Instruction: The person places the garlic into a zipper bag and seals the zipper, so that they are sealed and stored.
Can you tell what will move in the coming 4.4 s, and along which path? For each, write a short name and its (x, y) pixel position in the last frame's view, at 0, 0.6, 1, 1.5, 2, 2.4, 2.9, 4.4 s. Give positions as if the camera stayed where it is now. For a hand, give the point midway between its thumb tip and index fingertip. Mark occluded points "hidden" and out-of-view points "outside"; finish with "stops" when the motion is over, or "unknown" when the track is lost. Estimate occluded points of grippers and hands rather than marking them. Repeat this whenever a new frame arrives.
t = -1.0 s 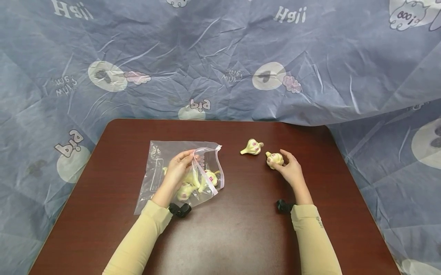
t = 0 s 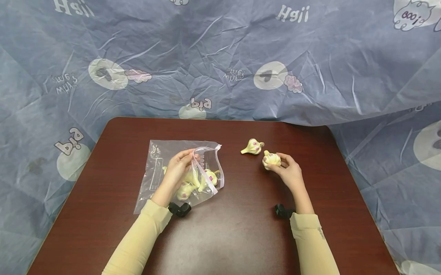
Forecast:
garlic bulb: (271, 160) (244, 158) (223, 164) (210, 163) (202, 162) stops
right hand: (277, 159) (251, 158) (230, 163) (215, 163) (208, 161) (212, 163) (231, 156) (258, 146)

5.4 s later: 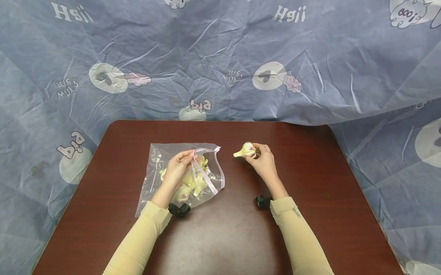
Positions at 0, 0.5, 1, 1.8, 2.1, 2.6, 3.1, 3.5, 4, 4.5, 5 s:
clear plastic zipper bag: (180, 176) (180, 176) (180, 176) (180, 174) (179, 173) (179, 173) (177, 173) (178, 172) (178, 171) (182, 169) (185, 163)
garlic bulb: (248, 150) (233, 159) (222, 171) (210, 177) (207, 175) (204, 176) (205, 176) (205, 176) (205, 176) hidden hidden
left hand: (199, 154) (202, 152) (203, 153) (204, 154) (204, 154) (202, 153) (200, 151) (201, 150) (199, 149) (197, 145) (199, 140)
right hand: (253, 150) (238, 160) (227, 172) (215, 177) (211, 174) (206, 172) (216, 172) (228, 165) (225, 172) (225, 169) (220, 156)

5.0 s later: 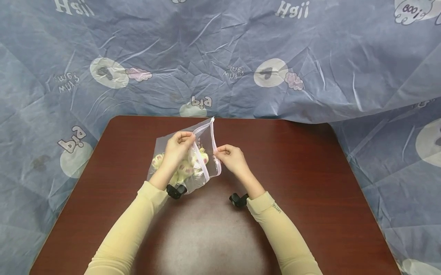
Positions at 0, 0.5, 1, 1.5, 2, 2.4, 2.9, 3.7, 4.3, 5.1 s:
clear plastic zipper bag: (185, 159) (184, 167) (186, 171) (185, 173) (185, 174) (186, 177) (186, 179) (186, 178) (189, 180) (189, 180)
left hand: (199, 136) (214, 148) (222, 162) (225, 172) (221, 154) (234, 148) (240, 156) (237, 152) stops
right hand: (220, 153) (220, 165) (223, 171) (227, 173) (225, 180) (225, 186) (225, 188) (206, 218) (211, 223) (241, 163)

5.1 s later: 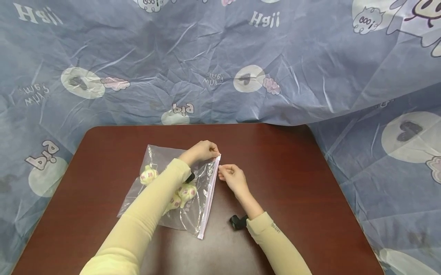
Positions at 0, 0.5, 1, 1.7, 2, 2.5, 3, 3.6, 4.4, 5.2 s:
clear plastic zipper bag: (172, 189) (173, 188) (173, 188) (170, 188) (169, 189) (170, 189) (171, 189) (174, 189) (183, 187) (186, 182)
left hand: (223, 156) (222, 154) (222, 154) (218, 151) (218, 153) (220, 154) (221, 153) (223, 151) (178, 151) (157, 172)
right hand: (224, 168) (221, 158) (220, 159) (212, 183) (208, 208) (203, 238) (209, 211) (214, 192) (221, 186) (229, 179)

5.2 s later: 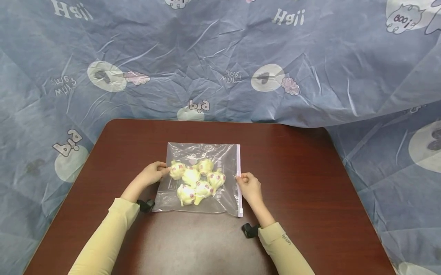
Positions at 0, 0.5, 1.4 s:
right hand: (243, 177) (246, 175) (251, 171)

